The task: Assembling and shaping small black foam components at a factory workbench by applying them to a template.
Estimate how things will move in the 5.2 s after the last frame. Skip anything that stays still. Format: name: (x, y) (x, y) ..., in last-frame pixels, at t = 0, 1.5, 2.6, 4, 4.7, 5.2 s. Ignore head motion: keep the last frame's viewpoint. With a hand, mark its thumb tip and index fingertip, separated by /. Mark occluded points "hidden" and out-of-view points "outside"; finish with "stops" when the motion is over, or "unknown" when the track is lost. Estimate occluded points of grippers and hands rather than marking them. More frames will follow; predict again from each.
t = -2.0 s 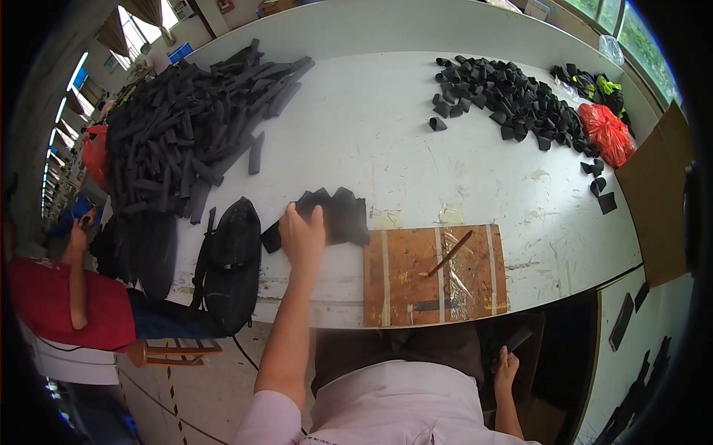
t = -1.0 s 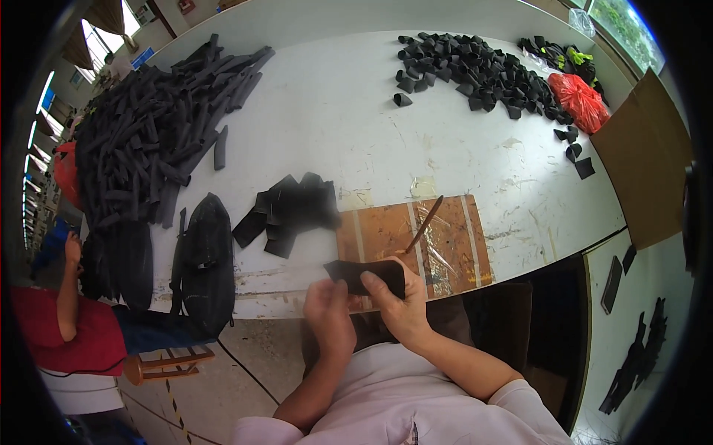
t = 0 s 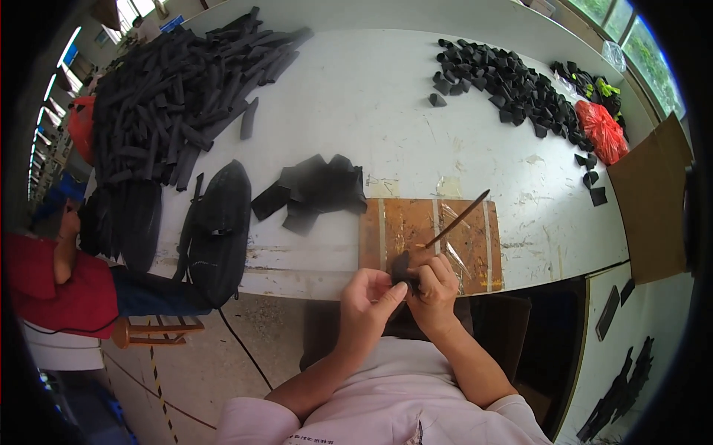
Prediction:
black fabric sleeve piece: (402, 273) (393, 238) (399, 215) (384, 232) (401, 254) (398, 262)
left hand: (401, 286)/(392, 283) (389, 248)/(388, 247) (401, 244)/(403, 241) (397, 264)/(392, 250) (389, 259)/(381, 251) (402, 290)/(406, 277)
right hand: (412, 284)/(414, 276) (400, 250)/(403, 238) (410, 236)/(415, 226) (406, 256)/(409, 254) (408, 262)/(400, 258) (401, 279)/(385, 265)

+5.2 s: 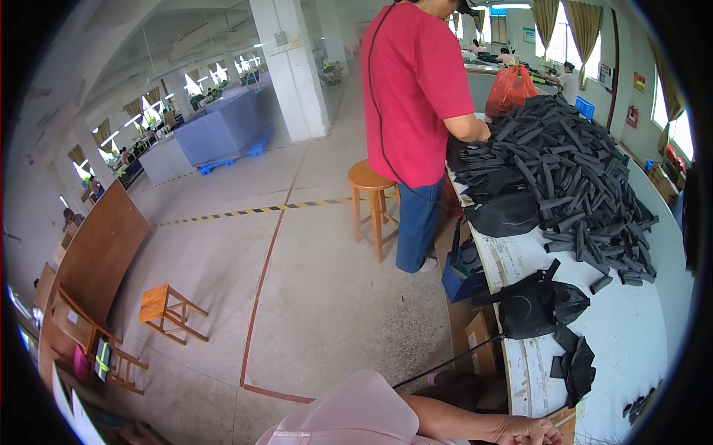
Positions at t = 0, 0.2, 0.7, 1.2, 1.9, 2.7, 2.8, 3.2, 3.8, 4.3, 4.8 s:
black fabric sleeve piece: (552, 438) (556, 438) (551, 435) outside outside outside outside hidden hidden (596, 438) outside
left hand: outside (542, 442)/(554, 438) (540, 437)/(549, 428) outside (545, 444)/(550, 442) outside outside unknown
right hand: (548, 444)/(548, 431) outside outside outside outside outside outside unknown

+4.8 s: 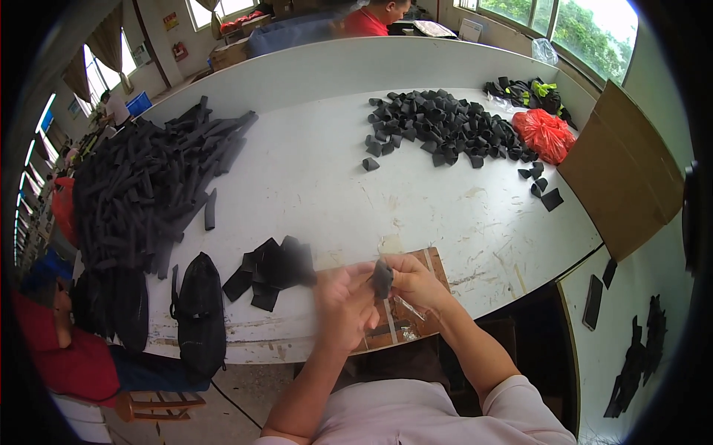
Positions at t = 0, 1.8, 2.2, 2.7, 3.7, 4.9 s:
black fabric sleeve piece: (382, 279) (385, 269) (381, 272) (370, 254) hidden hidden
black fabric sleeve piece: hidden hidden hidden hidden (301, 280) (324, 324)
left hand: (373, 282)/(373, 266) (393, 279)/(389, 266) (367, 260)/(377, 253) (329, 263)/(338, 261) (292, 303)/(292, 299) (310, 319)/(308, 317)
right hand: (375, 273)/(376, 284) (381, 290)/(382, 291) (380, 287)/(390, 286) (388, 284)/(396, 287) (397, 357)/(400, 353) (362, 347)/(364, 338)

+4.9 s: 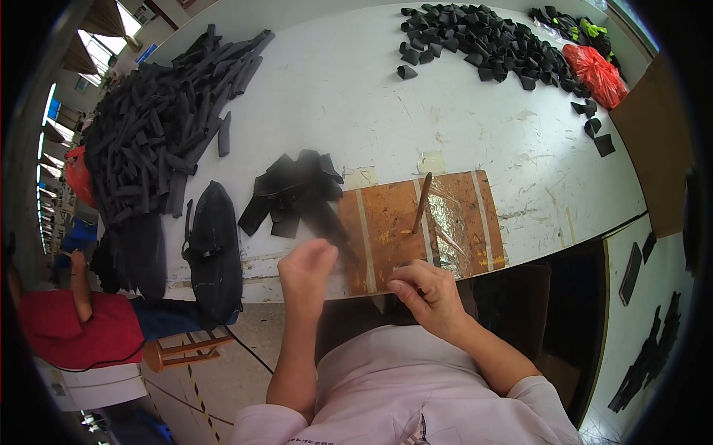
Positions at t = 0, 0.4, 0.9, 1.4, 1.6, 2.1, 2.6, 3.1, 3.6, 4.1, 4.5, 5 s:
black fabric sleeve piece: (349, 258) (374, 297) (389, 246) (363, 262) (363, 274) (390, 311) (384, 279) (403, 281) (382, 151) (417, 209) (418, 196) (422, 197)
left hand: (333, 252)/(331, 250) (360, 284)/(358, 283) (365, 283)/(365, 278) (350, 277)/(345, 260) (356, 288)/(351, 264) (376, 315)/(377, 276) (379, 272)/(377, 260) (383, 257)/(426, 200) (361, 163)/(361, 153) (404, 208)/(403, 183) (401, 195)/(402, 178) (434, 205)/(432, 191)
right hand: (392, 290)/(396, 278) (373, 283)/(374, 272) (377, 282)/(379, 274) (376, 285)/(380, 278) (373, 288)/(374, 282) (397, 286)/(398, 294) (396, 282)/(402, 279) (440, 212)/(437, 233) (405, 159)/(412, 187) (417, 187)/(421, 209) (423, 203)/(434, 192) (424, 221)/(431, 212)

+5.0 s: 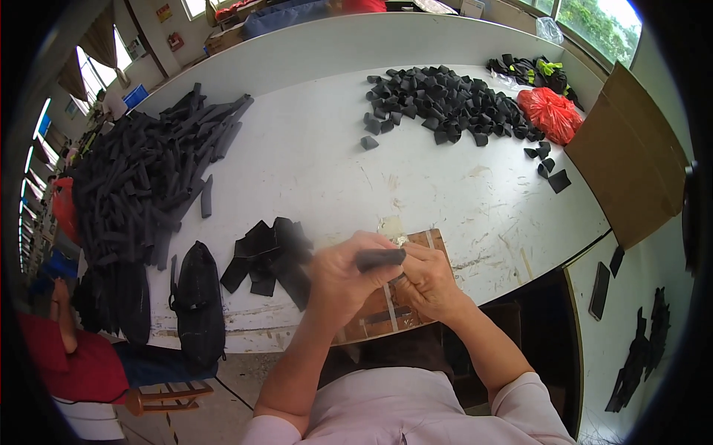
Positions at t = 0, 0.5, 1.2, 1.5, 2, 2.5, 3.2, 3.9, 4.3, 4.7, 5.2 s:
black fabric sleeve piece: (380, 259) (384, 265) (511, 188) (490, 334) hidden hidden hidden hidden hidden hidden hidden
black fabric sleeve piece: (296, 285) (296, 285) (295, 273) (300, 278) (327, 308) (356, 303) (372, 307) (359, 288) (367, 296) (371, 318) (371, 301)
left hand: (389, 266)/(387, 255) (365, 255)/(377, 242) (307, 291)/(303, 278) (318, 299)/(311, 287) (322, 304)/(325, 304) (360, 322)/(351, 308) (385, 324)/(382, 327) (362, 318)/(352, 310) (350, 318)/(348, 313) (360, 350)/(365, 326) (358, 326)/(352, 319)
right hand: (383, 279)/(390, 271) (380, 276)/(386, 271) (480, 239)/(460, 275) (476, 344)/(468, 359) (359, 329)/(362, 324) (402, 306)/(398, 309) (387, 327)/(385, 322) (383, 316)/(383, 308) (373, 323)/(374, 330) (378, 323)/(381, 333) (369, 323)/(376, 320)

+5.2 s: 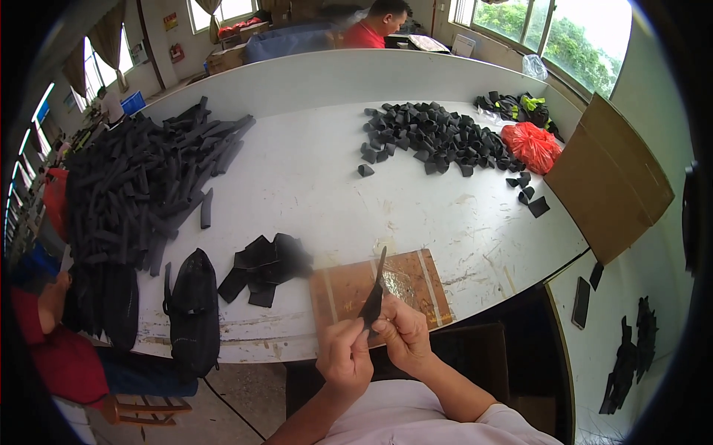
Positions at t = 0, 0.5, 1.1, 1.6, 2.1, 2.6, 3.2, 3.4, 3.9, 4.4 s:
black fabric sleeve piece: (371, 308) (367, 320) (381, 261) (380, 256) (382, 261) (392, 270) (381, 270) (383, 279) (381, 291) (377, 265)
left hand: (362, 328)/(357, 321) (355, 323)/(347, 315) (358, 254)/(370, 242) (361, 251)/(366, 243) (370, 254)/(378, 248) (378, 263)/(378, 263) (365, 258)/(365, 243) (375, 276)/(374, 260) (380, 282)/(377, 278) (356, 257)/(367, 241)
right hand: (372, 324)/(379, 322) (374, 317)/(375, 322) (396, 250)/(392, 264) (395, 243)/(393, 264) (390, 244)/(386, 262) (391, 253)/(392, 267) (387, 252)/(399, 252) (388, 258)/(402, 258) (387, 269)/(400, 271) (391, 244)/(388, 261)

